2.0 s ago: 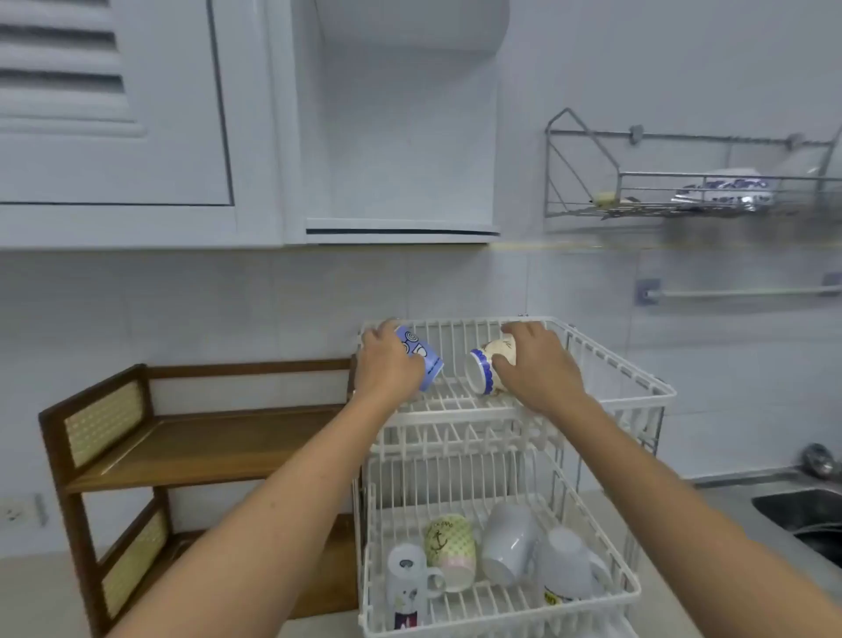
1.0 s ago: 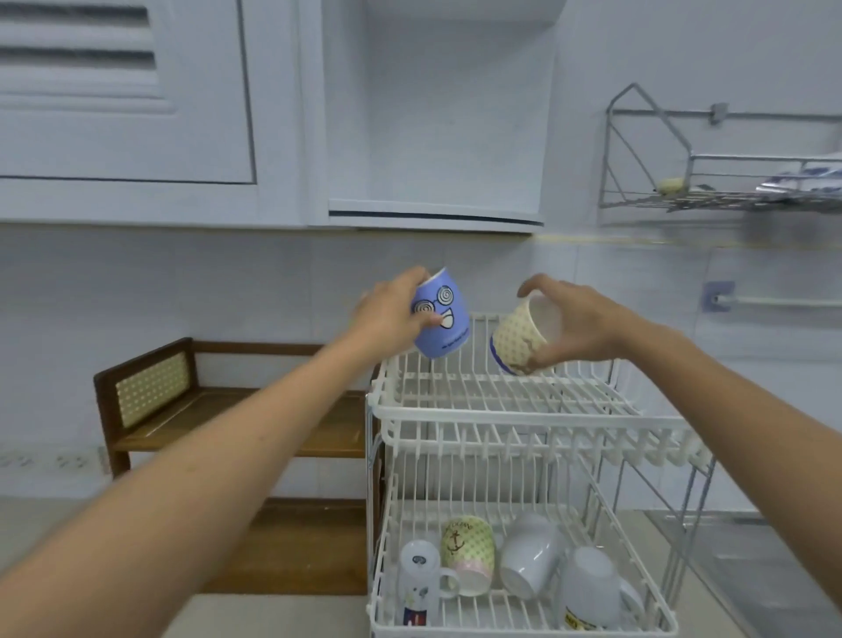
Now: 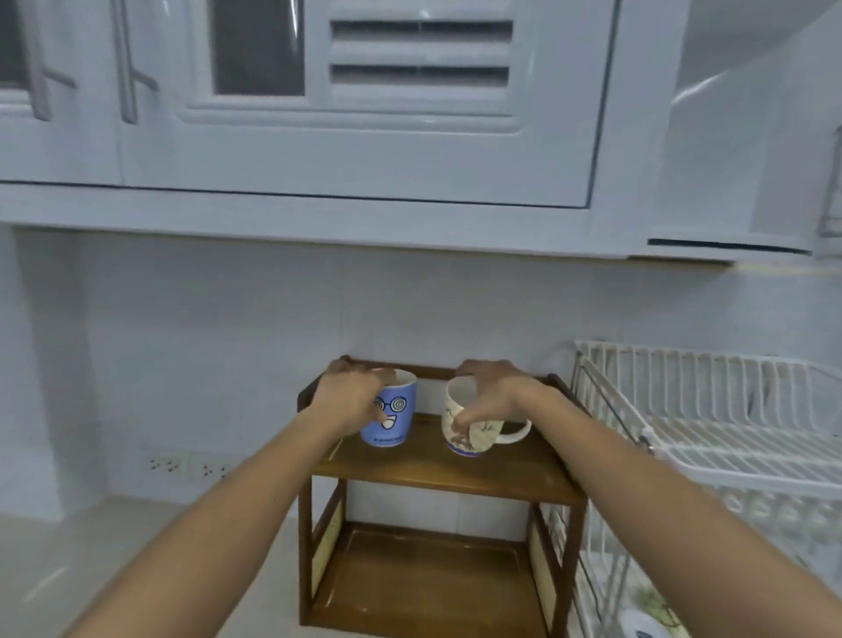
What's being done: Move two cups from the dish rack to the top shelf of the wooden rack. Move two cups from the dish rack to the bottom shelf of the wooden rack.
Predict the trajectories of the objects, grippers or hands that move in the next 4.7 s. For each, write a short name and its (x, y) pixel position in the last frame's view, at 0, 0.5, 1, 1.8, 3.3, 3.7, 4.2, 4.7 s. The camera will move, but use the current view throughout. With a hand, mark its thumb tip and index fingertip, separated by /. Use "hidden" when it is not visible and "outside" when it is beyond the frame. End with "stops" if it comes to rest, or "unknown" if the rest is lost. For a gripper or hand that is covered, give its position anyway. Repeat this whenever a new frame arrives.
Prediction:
cream Eiffel Tower mug: (470, 417) (435, 421) (442, 425) stops
green patterned cup: (658, 608) (658, 608) (658, 608) (658, 608) (676, 592) outside outside (372, 575)
small white Jotun cup: outside outside outside outside (756, 613) outside outside (437, 579)
left hand: (386, 411)/(390, 375) (380, 416)/(386, 389) (375, 416)/(380, 390) outside (725, 597)/(641, 540) outside/(736, 619) outside/(418, 619) (392, 589)/(351, 558)
right hand: (451, 426)/(455, 375) (424, 430)/(426, 381) (435, 434)/(431, 385) outside/(700, 636) (733, 568)/(749, 540) outside/(811, 576) outside (414, 587)/(441, 536)

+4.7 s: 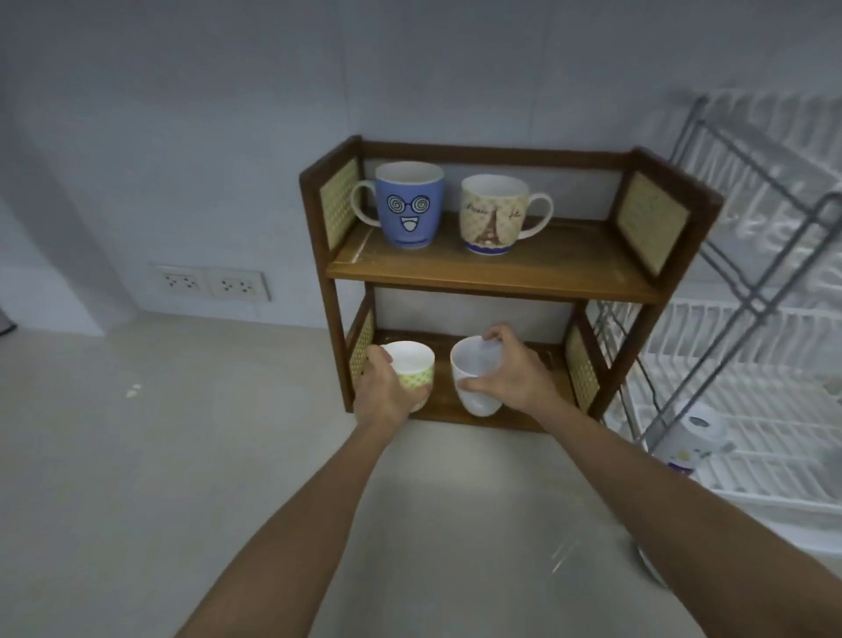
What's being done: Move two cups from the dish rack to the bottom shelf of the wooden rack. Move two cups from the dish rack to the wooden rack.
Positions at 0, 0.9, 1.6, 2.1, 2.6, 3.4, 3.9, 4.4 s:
large white Jotun mug: outside outside outside outside outside (814, 445) (600, 231) (600, 215)
slim white mug with red and blue logo: (689, 439) (689, 439) (673, 421) (662, 410) (774, 438) (547, 469) (469, 406) (450, 406)
left hand: (432, 384)/(387, 359) (415, 397)/(385, 364) (733, 453)/(765, 436) (666, 440)/(725, 438) (750, 467)/(762, 395) (566, 478)/(504, 412) (485, 420)/(454, 367) (471, 424)/(435, 369)
right hand: (456, 382)/(483, 338) (475, 373)/(492, 331) outside outside/(832, 433) outside (784, 514)/(804, 348) (559, 228)/(647, 189) (563, 216)/(642, 181)

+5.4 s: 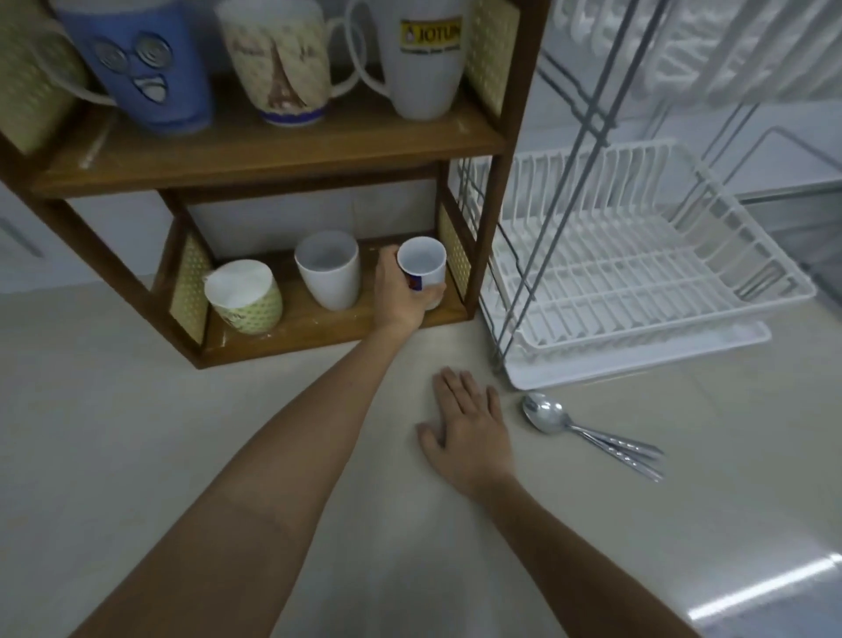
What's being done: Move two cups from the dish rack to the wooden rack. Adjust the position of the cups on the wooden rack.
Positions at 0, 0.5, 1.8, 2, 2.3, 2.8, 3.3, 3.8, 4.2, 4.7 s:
blue mug with cartoon face: (142, 63) (142, 63) (133, 56) (130, 55) (133, 58) (122, 56) (119, 52) (113, 48) stops
cream Eiffel Tower mug: (279, 59) (279, 59) (270, 55) (275, 60) (271, 64) (279, 66) (290, 60) (286, 56) (298, 67) (297, 60)
left hand: (441, 286)/(403, 252) (439, 270)/(396, 242) (149, 10)/outside (159, 2)/outside (154, 8)/outside (150, 16)/outside (145, 15)/outside outside (327, 47)/outside (286, 38)/outside
right hand: (422, 422)/(440, 371) (422, 421)/(438, 369) outside (197, 8)/(277, 6) (243, 33)/outside (230, 53)/(252, 3) (243, 57)/outside (341, 15)/outside (387, 40)/outside outside

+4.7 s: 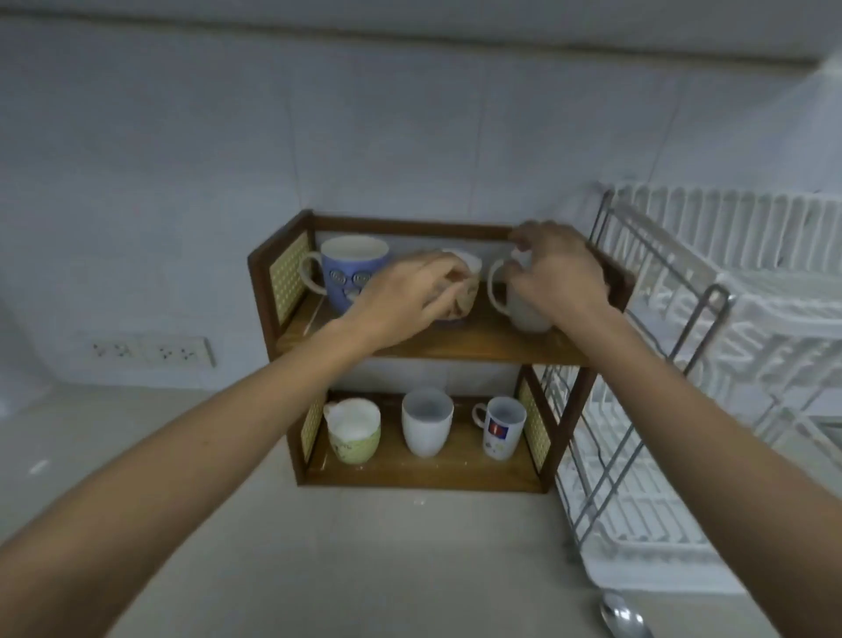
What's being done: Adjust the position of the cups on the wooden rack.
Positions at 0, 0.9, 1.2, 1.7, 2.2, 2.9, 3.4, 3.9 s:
green patterned cup: (354, 430) (359, 427) (363, 421) (366, 414) (356, 402) (356, 402) (366, 416) (370, 416)
left hand: (465, 289)/(469, 267) (374, 429)/(378, 393) (374, 428)/(374, 384) (365, 427)/(370, 377) (437, 423)/(430, 368) (441, 429)/(426, 383) (380, 427)/(374, 373) (381, 432)/(382, 382)
right hand: (502, 258)/(512, 240) (415, 427)/(415, 386) (424, 427)/(413, 380) (430, 422)/(409, 379) (484, 421)/(497, 389) (498, 426)/(478, 394) (498, 423)/(478, 392) (496, 432)/(484, 395)

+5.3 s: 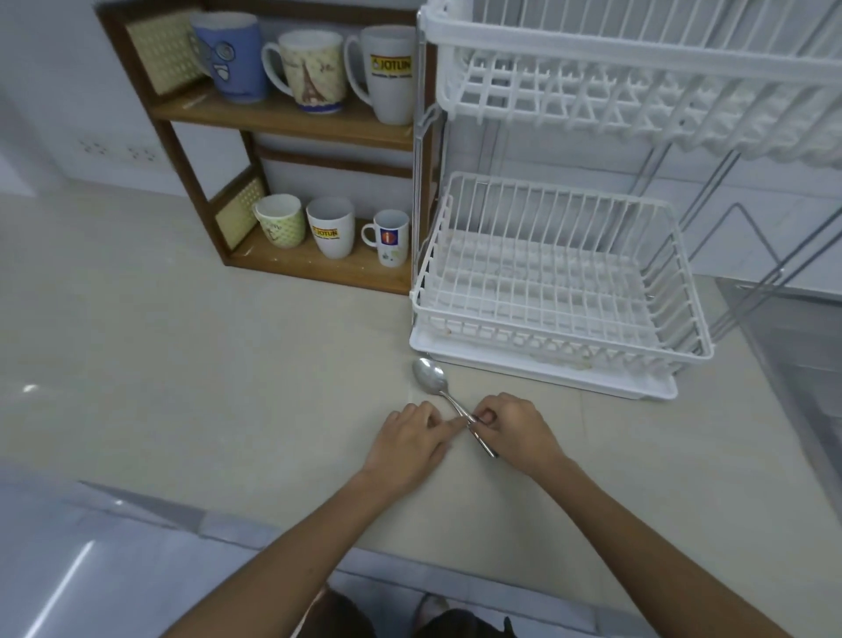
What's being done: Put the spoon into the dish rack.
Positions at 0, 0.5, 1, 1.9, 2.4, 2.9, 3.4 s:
metal spoon: (454, 403) (459, 401) (469, 396) (508, 263) (510, 271) (505, 284) (509, 286)
metal spoon: (453, 406) (457, 407) (446, 405) (462, 323) (474, 275) (476, 293) (476, 292)
left hand: (444, 447)/(466, 419) (441, 443)/(472, 424) (450, 439)/(446, 433) (471, 338)/(471, 333) (483, 286)/(485, 280) (481, 305)/(478, 302) (484, 300)/(472, 299)
right hand: (474, 427)/(475, 424) (477, 422)/(485, 424) (487, 422)/(494, 421) (518, 302)/(519, 298) (519, 293)/(522, 293) (515, 307)/(519, 304) (519, 304)/(520, 299)

